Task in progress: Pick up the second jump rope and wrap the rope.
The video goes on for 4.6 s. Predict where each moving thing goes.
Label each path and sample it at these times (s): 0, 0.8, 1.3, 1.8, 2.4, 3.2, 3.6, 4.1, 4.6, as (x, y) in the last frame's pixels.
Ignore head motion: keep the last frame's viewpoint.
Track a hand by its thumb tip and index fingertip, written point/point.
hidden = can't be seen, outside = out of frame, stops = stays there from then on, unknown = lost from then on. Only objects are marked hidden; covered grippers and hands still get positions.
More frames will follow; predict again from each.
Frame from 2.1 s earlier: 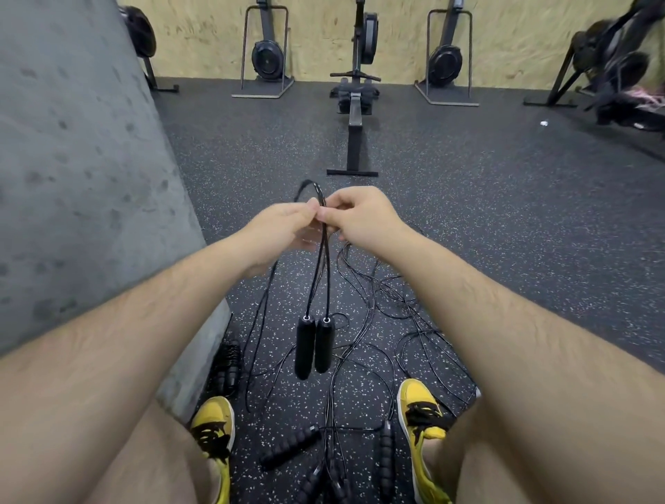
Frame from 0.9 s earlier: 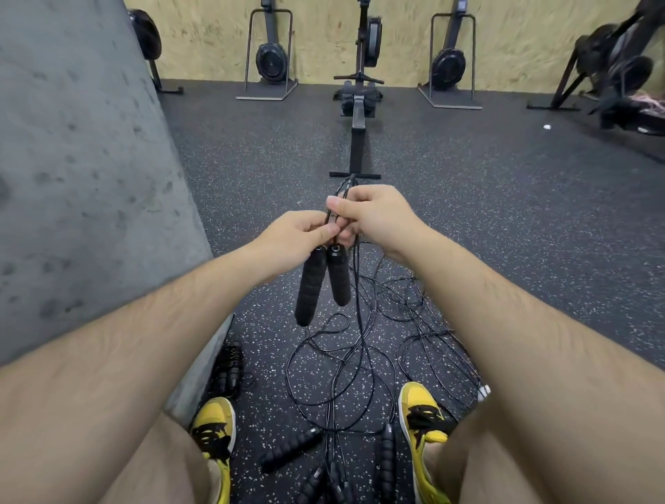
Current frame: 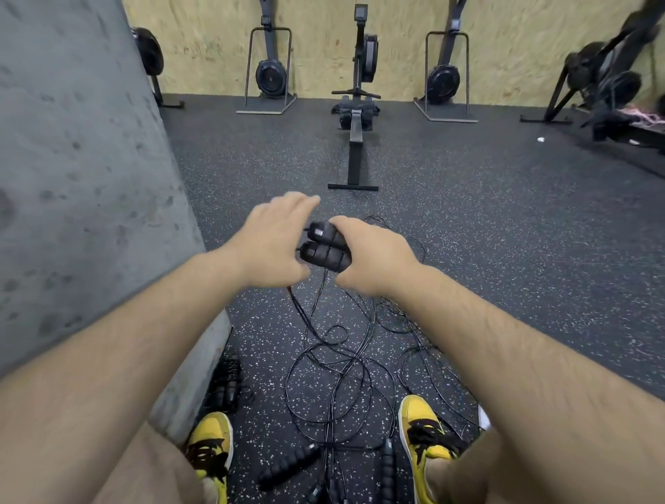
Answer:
black jump rope with foam handles: (330, 247) (317, 205) (289, 206) (279, 224) (302, 226) (322, 226) (300, 230) (334, 257) (309, 227)
left hand: (306, 267)/(314, 204) (295, 223)/(285, 197) (288, 232)/(279, 185) (264, 252)/(260, 201) (308, 253)/(302, 195) (328, 251)/(326, 201) (301, 253)/(294, 214) (325, 287)/(340, 226) (307, 251)/(306, 204)
right hand: (338, 270)/(333, 236) (328, 230)/(371, 181) (225, 275)/(233, 293) (299, 224)/(319, 244) (327, 223)/(331, 227) (333, 251)/(328, 258) (326, 249)/(335, 260) (360, 218)/(364, 234) (322, 267)/(339, 279)

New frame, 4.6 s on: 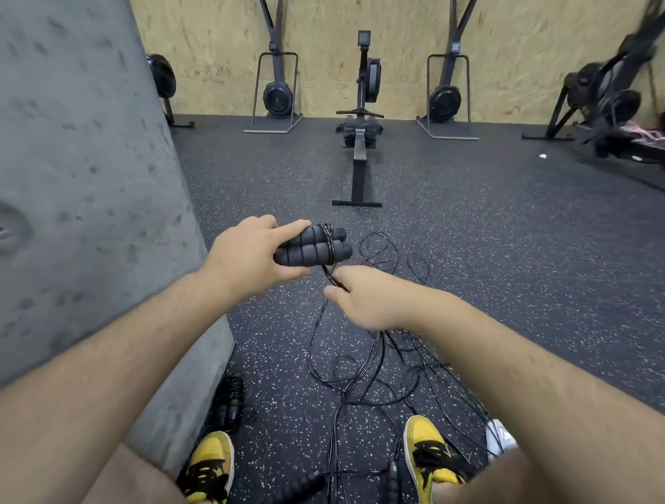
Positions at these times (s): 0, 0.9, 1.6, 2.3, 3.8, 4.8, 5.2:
black jump rope with foam handles: (312, 246) (330, 255) (315, 271) (314, 236) (355, 296) (321, 219) (318, 221)
left hand: (310, 270)/(309, 224) (325, 289)/(325, 226) (291, 293)/(318, 242) (318, 274)/(309, 212) (325, 317)/(344, 269) (320, 241)/(319, 209) (323, 241)/(315, 205)
right hand: (324, 286)/(341, 298) (346, 269)/(341, 277) (328, 247)/(338, 251) (312, 270)/(311, 280) (353, 233)/(366, 251) (331, 253)/(321, 267) (315, 286)/(314, 277)

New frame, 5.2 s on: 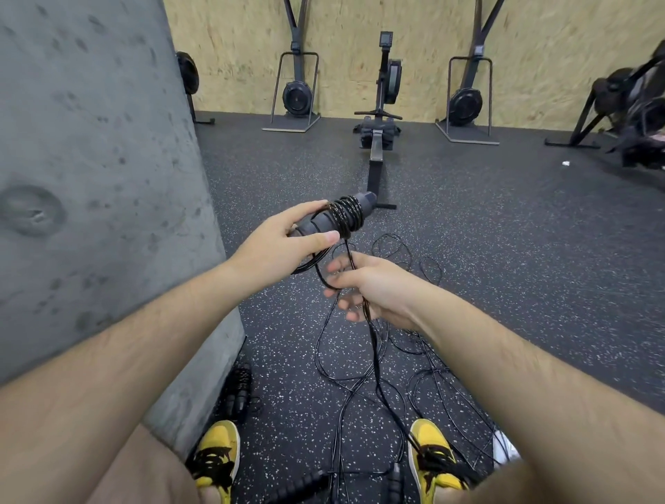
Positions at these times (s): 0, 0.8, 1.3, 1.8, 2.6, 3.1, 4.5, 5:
black jump rope with foam handles: (334, 218) (338, 211) (320, 211) (306, 214) (285, 212) (269, 220) (246, 218) (237, 228)
left hand: (338, 238)/(331, 203) (338, 234)/(330, 183) (325, 227)/(307, 183) (313, 226)/(286, 192) (294, 224)/(267, 190) (274, 233)/(250, 199) (263, 231)/(233, 231) (253, 238)/(221, 236)
right hand: (328, 282)/(327, 273) (357, 253)/(349, 232) (338, 262)/(353, 293) (328, 266)/(350, 287) (353, 267)/(372, 279) (381, 268)/(404, 285) (415, 241)/(419, 256) (432, 212)/(453, 225)

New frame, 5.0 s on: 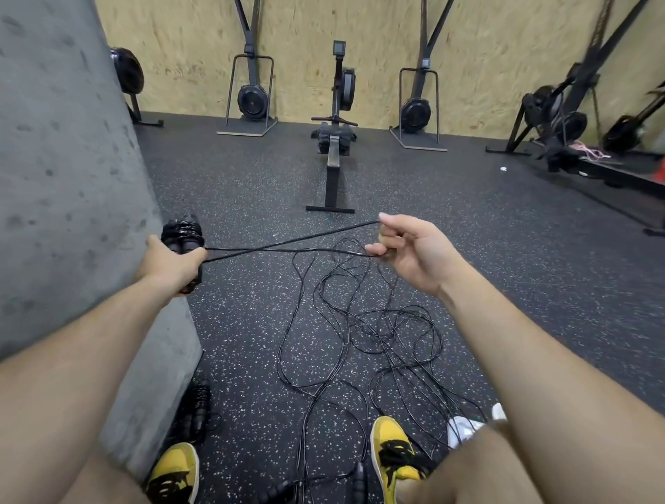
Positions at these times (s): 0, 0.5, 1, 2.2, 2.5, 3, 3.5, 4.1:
black jump rope with foam handles: (184, 241) (207, 220) (212, 223) (302, 237) (304, 248) (301, 241) (304, 246) (283, 274)
left hand: (204, 250)/(169, 249) (219, 245)/(188, 234) (219, 247)/(190, 228) (292, 272)/(284, 230) (290, 284)/(290, 241) (280, 274)/(283, 215) (285, 276)/(280, 234) (267, 290)/(279, 253)
right hand: (377, 221)/(396, 233) (366, 262)/(381, 281) (323, 308)/(350, 331) (302, 263)/(304, 264) (309, 264)/(300, 226) (321, 258)/(304, 262) (301, 275)/(288, 280) (284, 244)/(293, 248)

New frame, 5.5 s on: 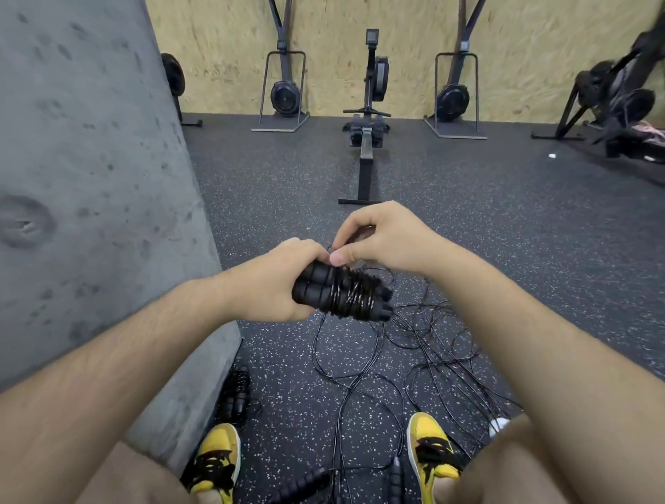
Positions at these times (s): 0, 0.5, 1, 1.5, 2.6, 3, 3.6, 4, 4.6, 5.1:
black jump rope with foam handles: (343, 292) (314, 196) (302, 188) (305, 189) (329, 198) (313, 192) (327, 200) (314, 201) (304, 203) (293, 222)
left hand: (312, 305)/(329, 266) (322, 200)/(319, 227) (306, 192)/(310, 206) (292, 187)/(287, 185) (335, 215)/(317, 180) (312, 207)/(299, 176) (326, 218)/(309, 187) (312, 201)/(294, 198) (299, 202)/(285, 200) (299, 230)/(269, 211)
right hand: (332, 262)/(338, 250) (333, 233)/(320, 241) (327, 214)/(326, 214) (351, 193)/(343, 192) (345, 206)/(350, 204) (330, 221)/(316, 206) (344, 210)/(352, 213) (328, 229)/(324, 227) (316, 218)/(330, 225) (317, 231)/(316, 219)

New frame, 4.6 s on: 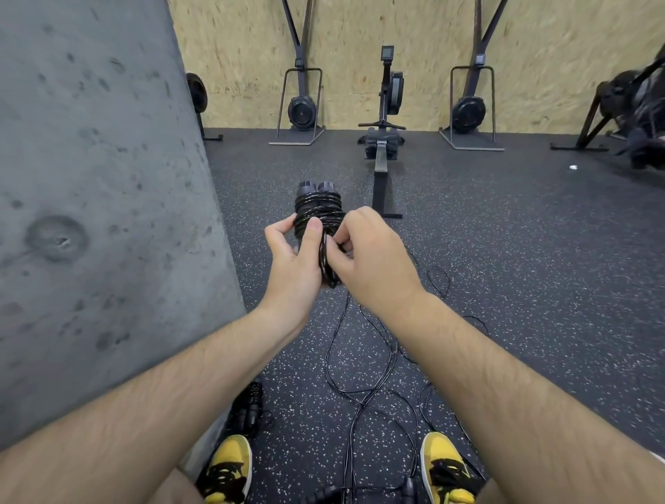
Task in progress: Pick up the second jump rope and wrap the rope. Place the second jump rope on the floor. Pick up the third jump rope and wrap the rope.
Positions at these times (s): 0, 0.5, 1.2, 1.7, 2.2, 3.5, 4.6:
black jump rope with foam handles: (319, 221) (308, 239) (290, 317) (282, 387) (278, 394) (281, 406) (281, 406)
black jump rope with foam handles: (348, 473) (348, 473) (348, 473) (348, 473) (348, 473) (401, 492) (348, 454)
left hand: (314, 221)/(301, 218) (314, 246)/(285, 227) (283, 335)/(274, 309) (280, 405)/(273, 389) (290, 411)/(291, 403) (390, 478)/(393, 480) (353, 394)/(358, 414)
right hand: (331, 237)/(344, 244) (331, 249)/(330, 237) (288, 309)/(297, 315) (287, 387)/(291, 390) (303, 405)/(301, 405) (393, 480)/(415, 475) (373, 414)/(368, 396)

